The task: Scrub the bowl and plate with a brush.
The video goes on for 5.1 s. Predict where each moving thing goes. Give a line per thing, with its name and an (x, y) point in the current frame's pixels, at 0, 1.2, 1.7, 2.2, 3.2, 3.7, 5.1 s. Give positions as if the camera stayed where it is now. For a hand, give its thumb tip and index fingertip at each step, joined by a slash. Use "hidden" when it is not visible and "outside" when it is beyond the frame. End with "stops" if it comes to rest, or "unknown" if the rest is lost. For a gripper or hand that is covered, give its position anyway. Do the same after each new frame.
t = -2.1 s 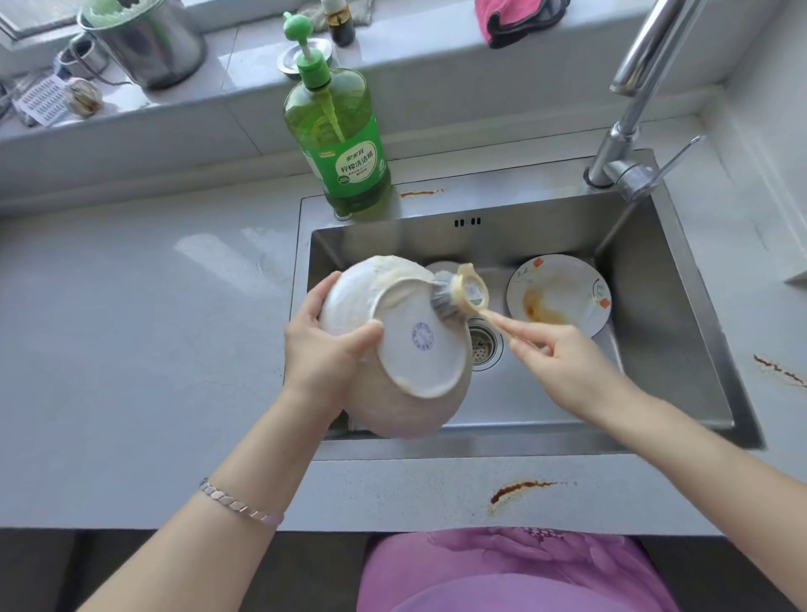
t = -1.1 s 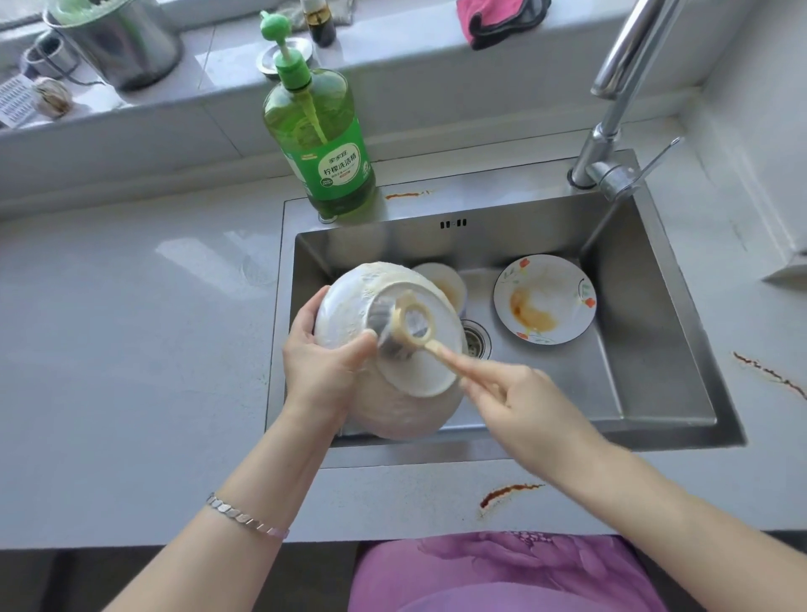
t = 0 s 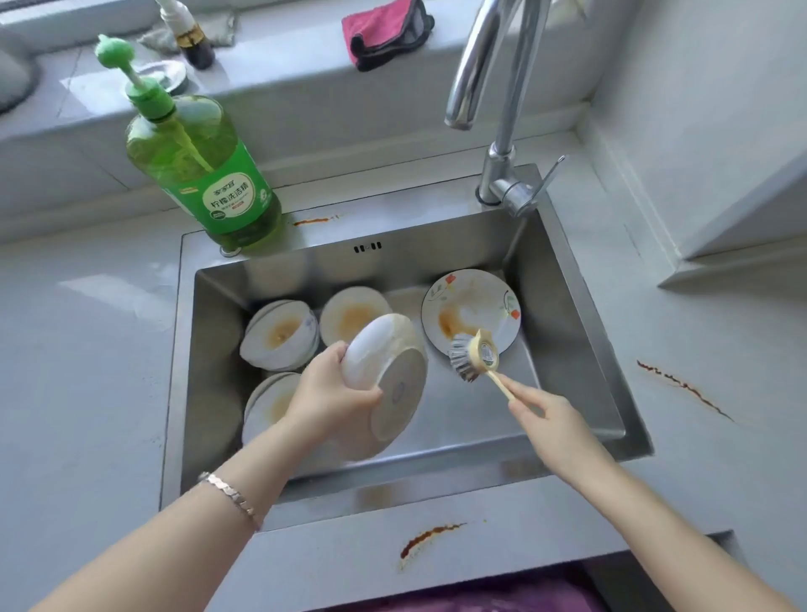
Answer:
white floral plate: (381, 385) (421, 411) stops
white floral plate: (470, 312) (470, 312) (470, 312) (472, 314) (353, 373) (299, 408) (284, 412)
long-handled dish brush: (475, 355) (475, 348) (498, 303) (497, 314) (415, 266) (342, 386) (304, 434)
left hand: (380, 388)/(361, 372) (418, 423)/(422, 421) (430, 318)/(409, 299) (427, 331)/(427, 304) (301, 450)/(272, 344) (266, 481)/(240, 354) (253, 483)/(228, 354)
right hand: (509, 398)/(487, 372) (509, 381)/(488, 359) (525, 336)/(504, 316) (521, 350)/(503, 325) (439, 364)/(432, 295) (403, 393)/(358, 378) (375, 452)/(316, 449)

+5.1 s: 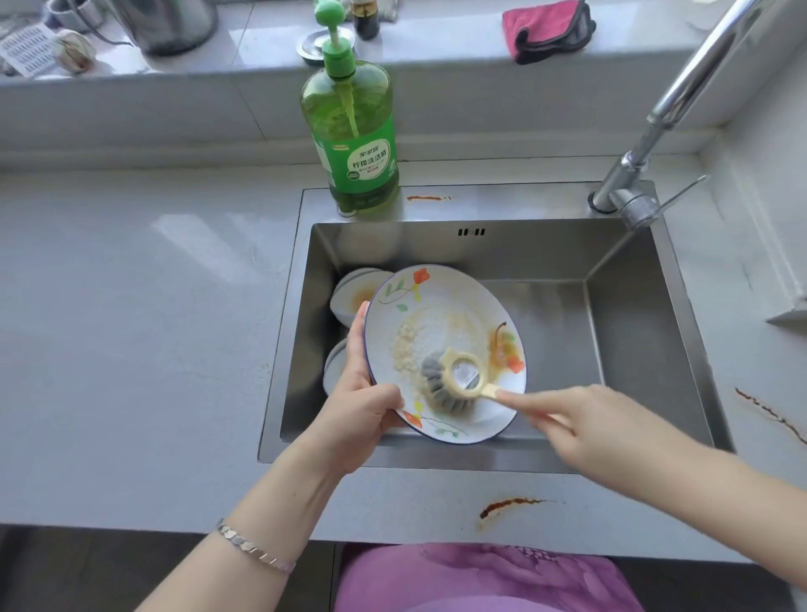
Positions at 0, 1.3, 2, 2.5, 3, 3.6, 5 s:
white floral plate: (444, 353) (428, 347) (426, 331) (426, 329) (444, 327) (431, 341) (422, 331)
long-handled dish brush: (456, 377) (483, 323) (461, 369) (470, 352) (399, 323) (467, 381) (512, 310)
left hand: (408, 409)/(391, 295) (385, 392)/(379, 288) (386, 380)/(376, 281) (384, 381)/(381, 282) (393, 373)/(379, 277) (373, 382)/(376, 283) (369, 381)/(371, 291)
right hand: (520, 406)/(469, 391) (549, 352)/(500, 317) (517, 393)/(471, 377) (523, 381)/(479, 362) (461, 367)/(422, 339) (528, 395)/(486, 385) (558, 353)/(538, 321)

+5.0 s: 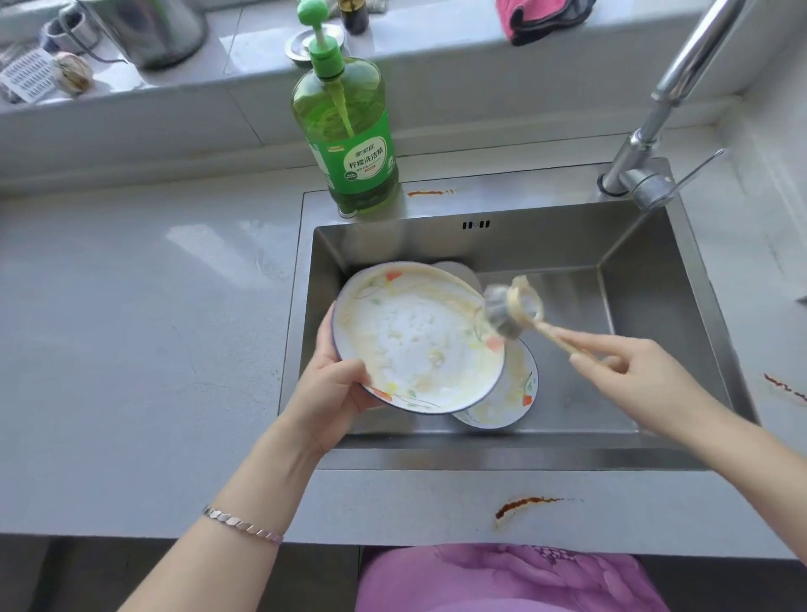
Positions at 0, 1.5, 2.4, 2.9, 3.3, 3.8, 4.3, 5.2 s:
white floral plate: (419, 337) (441, 327) (428, 353) (436, 302) (471, 325) (474, 369) (425, 349) (425, 359)
long-handled dish brush: (516, 307) (530, 257) (495, 285) (551, 269) (564, 243) (520, 260) (492, 283) (487, 283)
left hand: (371, 388)/(370, 295) (438, 337)/(405, 338) (431, 363)/(420, 328) (429, 315)/(387, 288) (442, 352)/(408, 296) (459, 369)/(437, 319) (428, 347)/(410, 304) (428, 363)/(413, 311)
right hand: (566, 349)/(543, 317) (574, 310)/(550, 276) (540, 331)/(506, 301) (515, 339)/(546, 288) (527, 347)/(556, 271) (540, 333)/(541, 281) (542, 331)/(508, 293) (532, 329)/(498, 293)

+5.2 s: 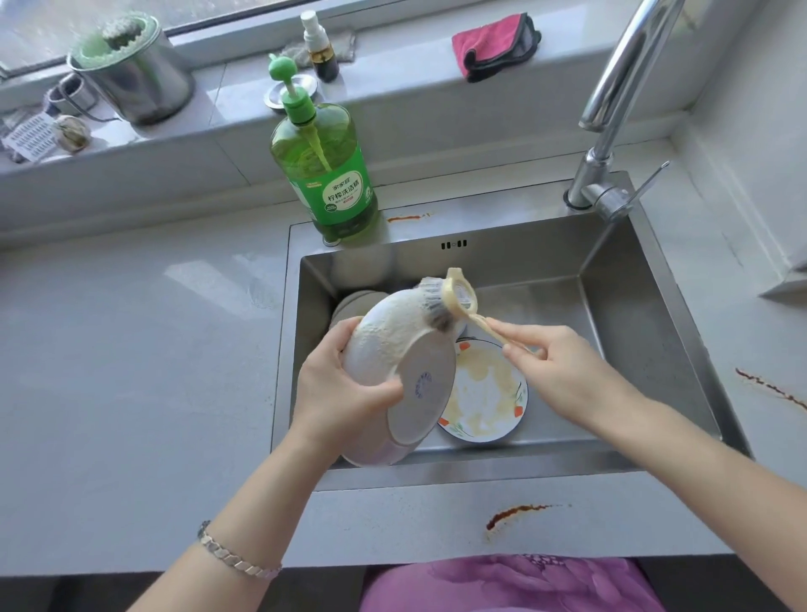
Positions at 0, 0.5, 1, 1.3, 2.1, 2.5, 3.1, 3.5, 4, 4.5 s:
white floral plate: (398, 374) (397, 372) (386, 346) (365, 305) (337, 292) (343, 296) (381, 315) (385, 322) (395, 316) (411, 346)
long-handled dish brush: (451, 299) (427, 303) (448, 282) (457, 309) (392, 342) (428, 328) (481, 303) (460, 330) (443, 346) (454, 287)
left hand: (403, 377)/(384, 329) (396, 370)/(373, 325) (388, 349)/(354, 302) (357, 297)/(305, 269) (332, 284)/(262, 283) (343, 290)/(273, 284) (374, 327)/(323, 281) (383, 324)/(333, 285) (389, 315)/(346, 275) (405, 341)/(373, 296)
right hand: (495, 339)/(462, 308) (493, 356)/(468, 321) (503, 337)/(484, 300) (496, 369)/(479, 339) (442, 405)/(412, 372) (466, 392)/(444, 354) (514, 363)/(502, 327) (500, 394)/(483, 353) (497, 410)/(466, 377) (500, 347)/(473, 310)

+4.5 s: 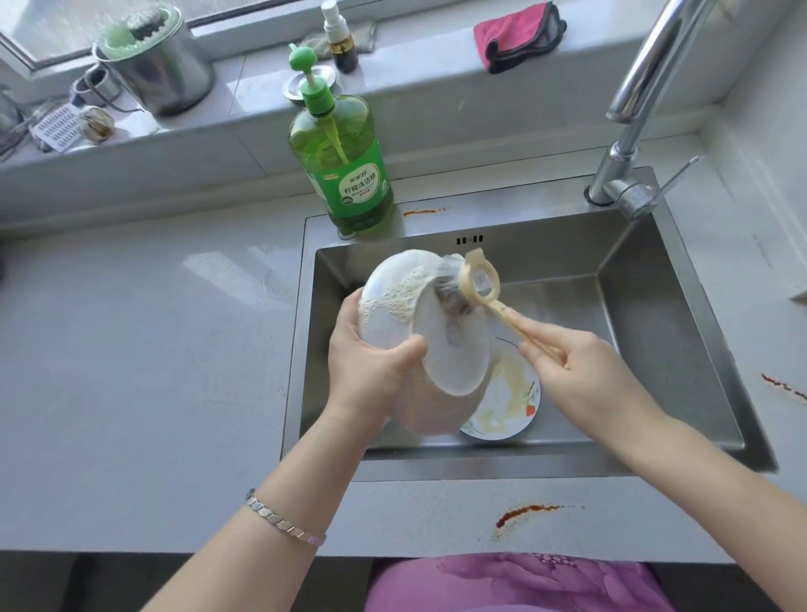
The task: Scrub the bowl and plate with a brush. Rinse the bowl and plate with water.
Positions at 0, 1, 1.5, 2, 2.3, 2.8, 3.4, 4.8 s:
white floral plate: (426, 341) (482, 344) (505, 271) (512, 254) (511, 257) (479, 275) (439, 312) (441, 318)
long-handled dish brush: (472, 281) (526, 316) (648, 184) (651, 188) (650, 194) (606, 218) (551, 239) (543, 241)
chrome faucet lever: (677, 177) (677, 177) (677, 177) (691, 179) (693, 184) (676, 189) stops
left hand: (420, 336)/(389, 289) (485, 340)/(461, 278) (502, 268)/(487, 211) (508, 249)/(492, 198) (506, 253)/(490, 201) (479, 265)/(449, 219) (441, 303)/(412, 260) (443, 309)/(415, 265)
right hand: (516, 343)/(490, 305) (555, 363)/(538, 334) (674, 157)/(713, 130) (675, 167)/(677, 176) (684, 173)/(676, 186) (629, 187)/(605, 185) (537, 246)/(549, 227) (507, 265)/(531, 235)

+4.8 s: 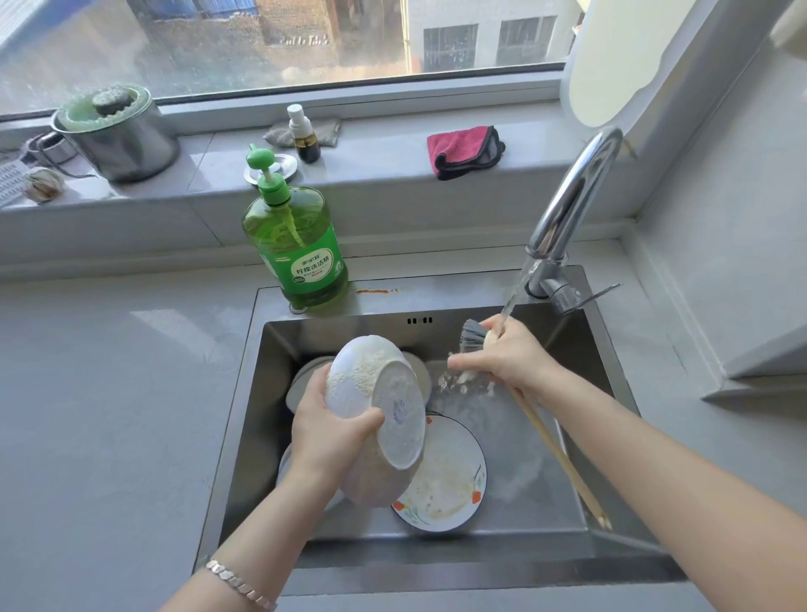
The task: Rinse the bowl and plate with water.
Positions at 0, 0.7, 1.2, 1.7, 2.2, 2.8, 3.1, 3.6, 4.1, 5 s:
white floral plate: (376, 419) (440, 419) (450, 401) (499, 420) (461, 421) (442, 407) (445, 416) (463, 400) (512, 353) (516, 333)
long-handled dish brush: (479, 339) (613, 358) (650, 341) stops
left hand: (378, 410)/(353, 362) (444, 405)/(422, 357) (447, 396)/(428, 346) (474, 415)/(449, 387) (425, 408)/(407, 394) (431, 406)/(414, 382) (452, 409)/(436, 384) (451, 405)/(442, 379) (535, 337)/(506, 292) (474, 359)/(477, 379)
right hand: (444, 363)/(470, 331) (601, 376)/(621, 347) (594, 365)/(622, 337) (544, 415)/(543, 406) (499, 412)/(509, 398) (482, 370)/(494, 355) (412, 357)/(389, 348) (492, 347)/(502, 360) (528, 320)/(572, 352) (548, 308)/(579, 349)

